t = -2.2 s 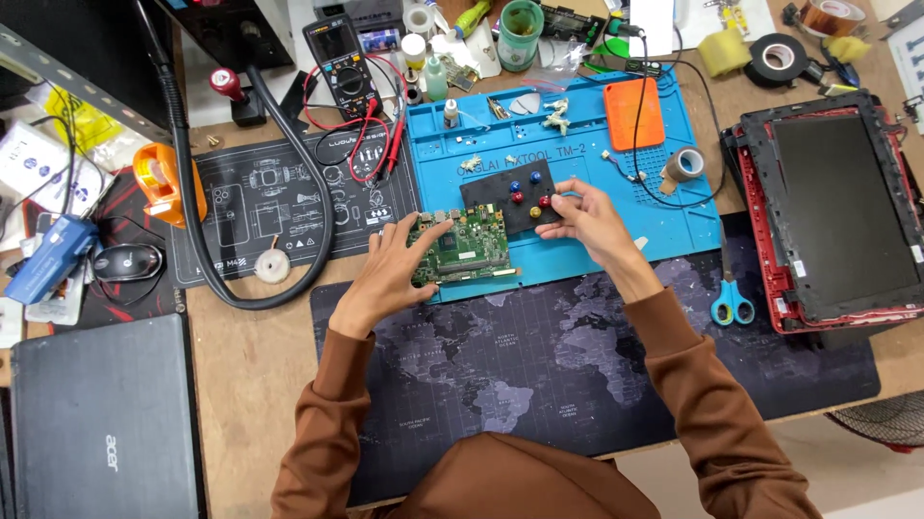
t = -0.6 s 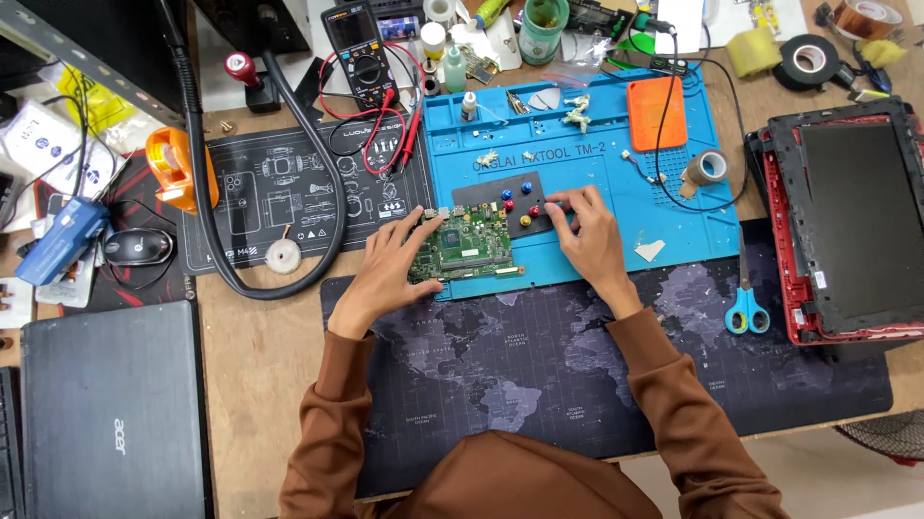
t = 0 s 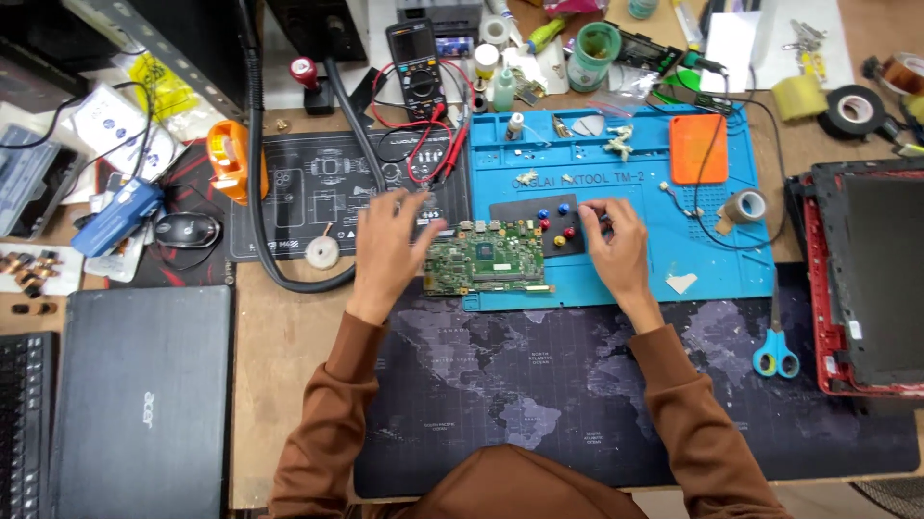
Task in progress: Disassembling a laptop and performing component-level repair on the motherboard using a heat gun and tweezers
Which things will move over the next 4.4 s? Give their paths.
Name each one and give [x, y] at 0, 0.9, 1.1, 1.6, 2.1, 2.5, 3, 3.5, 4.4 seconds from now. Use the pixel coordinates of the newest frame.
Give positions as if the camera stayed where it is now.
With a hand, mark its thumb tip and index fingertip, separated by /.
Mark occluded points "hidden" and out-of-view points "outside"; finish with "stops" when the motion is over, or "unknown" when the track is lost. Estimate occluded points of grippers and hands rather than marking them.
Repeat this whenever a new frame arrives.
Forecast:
black hot air gun with hose: [248, 23] [245, 16] [243, 19] outside [357, 106] [522, 275] [517, 294] [453, 332] [386, 241]
left hand: [445, 226]/[427, 196] [265, 46]/[231, 27] [265, 40]/[242, 36] [242, 24]/[219, 16] [346, 154]/[324, 132] [460, 277]/[477, 256] [472, 315]/[489, 298] [484, 345]/[435, 277] [403, 238]/[379, 225]
right hand: [583, 207]/[582, 208] [542, 175]/[541, 170] [435, 208]/[432, 184] [416, 236]/[414, 196] [438, 288]/[425, 265] [478, 280]/[469, 242] [485, 295]/[490, 275] [424, 352]/[423, 310] [502, 117]/[505, 101]

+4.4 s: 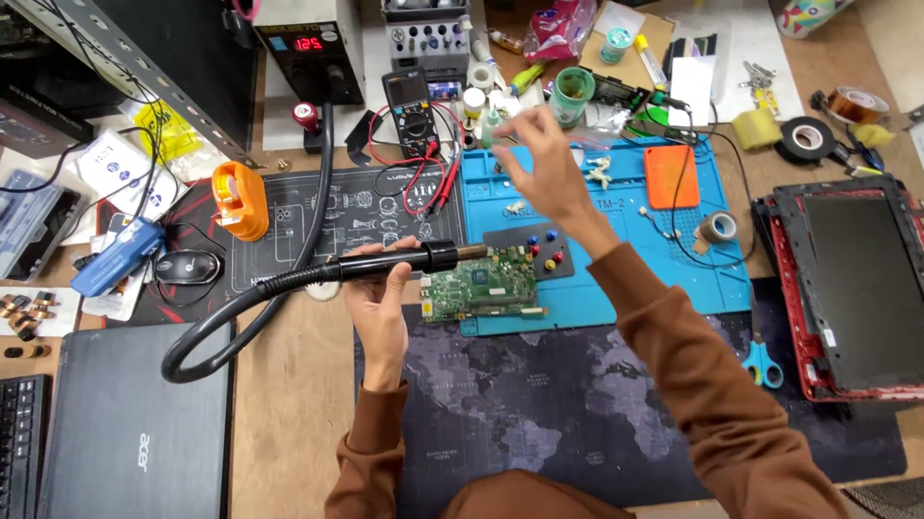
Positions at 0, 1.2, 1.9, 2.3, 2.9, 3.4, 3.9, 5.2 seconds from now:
black hot air gun with hose: [393, 262] [381, 260] [420, 286] [443, 273] [437, 261] [451, 210] [465, 200] [421, 252]
metal tweezers: hidden hidden [622, 250] [605, 224] [599, 198] [572, 182] [565, 185] [589, 242]
left hand: [406, 261]/[383, 250] [391, 261]/[368, 250] [428, 286]/[406, 277] [449, 272]/[427, 262] [442, 261]/[423, 253] [451, 210]/[434, 204] [472, 198]/[455, 190] [415, 246]/[401, 242]
right hand: [493, 148]/[495, 135] [483, 41]/[485, 40] [632, 241]/[643, 237] [603, 243]/[603, 232] [597, 200]/[592, 192] [559, 184]/[563, 175] [552, 186]/[556, 179] [596, 237]/[589, 242]

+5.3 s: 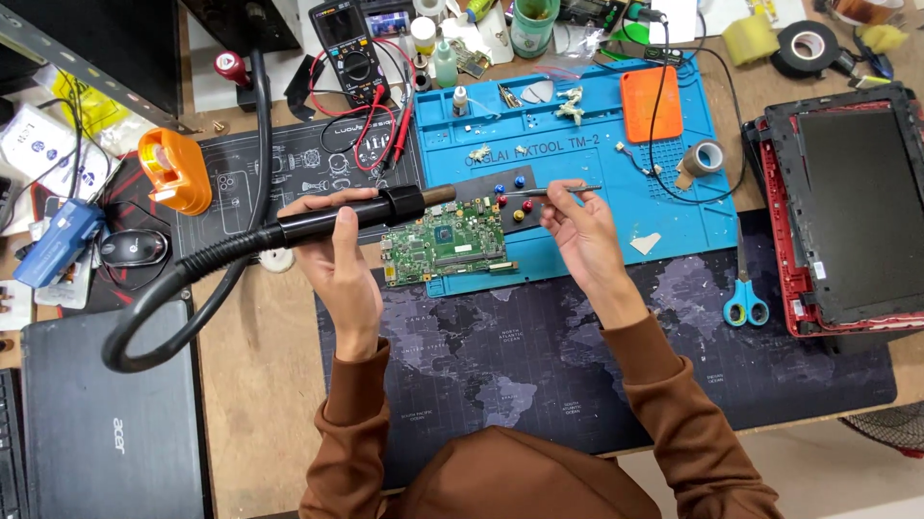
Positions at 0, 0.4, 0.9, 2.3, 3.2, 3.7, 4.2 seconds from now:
black hot air gun with hose: [354, 216] [380, 211] [404, 209] [397, 213] [408, 182] [383, 191] [384, 201]
metal tweezers: [552, 190] [546, 204] [539, 201] [539, 193] [521, 102] [514, 104] [525, 130]
left hand: [342, 206]/[325, 204] [378, 191]/[352, 191] [403, 159]/[411, 188] [389, 164]/[401, 197] [407, 139]/[403, 172] [372, 145]/[373, 177] [368, 151]/[381, 186]
right hand: [554, 189]/[554, 190] [525, 215]/[528, 202] [529, 208]/[524, 200] [522, 196]/[530, 188] [513, 108]/[521, 99] [507, 108]/[511, 103] [535, 120]/[525, 129]

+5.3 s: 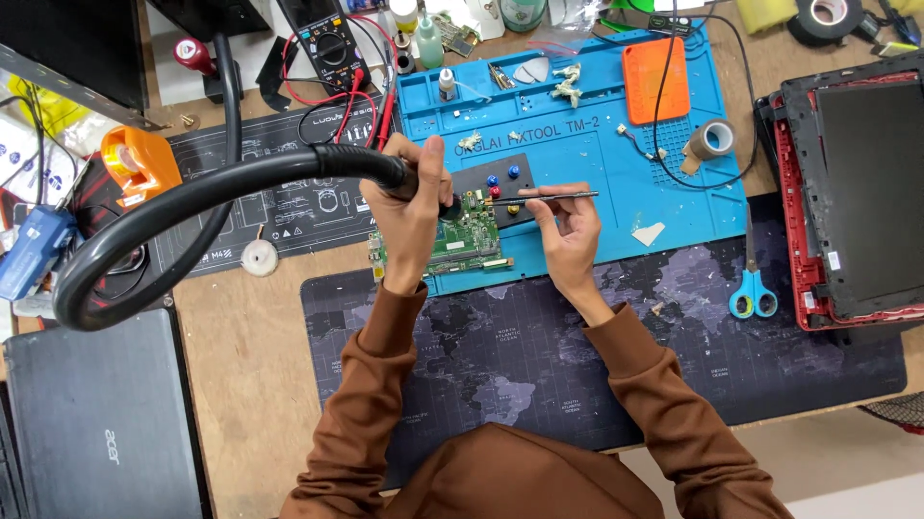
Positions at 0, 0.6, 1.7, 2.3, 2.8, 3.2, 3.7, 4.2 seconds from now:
black hot air gun with hose: [416, 183] [436, 178] [428, 178] [432, 176] [435, 180] [428, 179] [426, 180] [435, 178]
left hand: [437, 141]/[443, 178] [467, 142]/[468, 178] [468, 143]/[464, 183] [474, 143]/[461, 190] [478, 146]/[470, 191] [468, 145]/[460, 191] [467, 146]/[460, 192] [477, 146]/[469, 189]

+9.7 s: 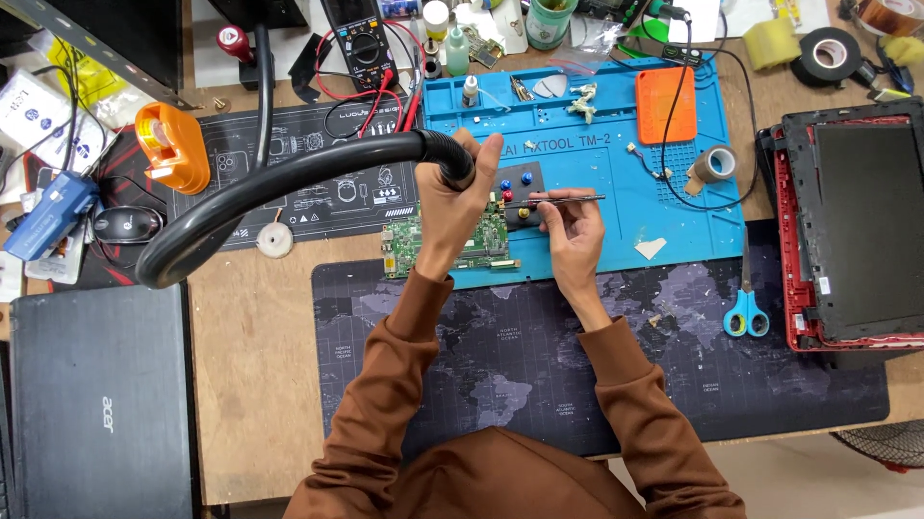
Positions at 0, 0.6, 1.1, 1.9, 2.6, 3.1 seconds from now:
metal tweezers: [556, 200] [554, 201] [536, 207] [527, 207] [528, 206] [551, 203]
right hand: [542, 201]/[546, 198] [542, 202]/[546, 200] [518, 208]/[524, 204] [510, 210]/[516, 204] [512, 209]/[517, 204] [538, 203]/[541, 198]

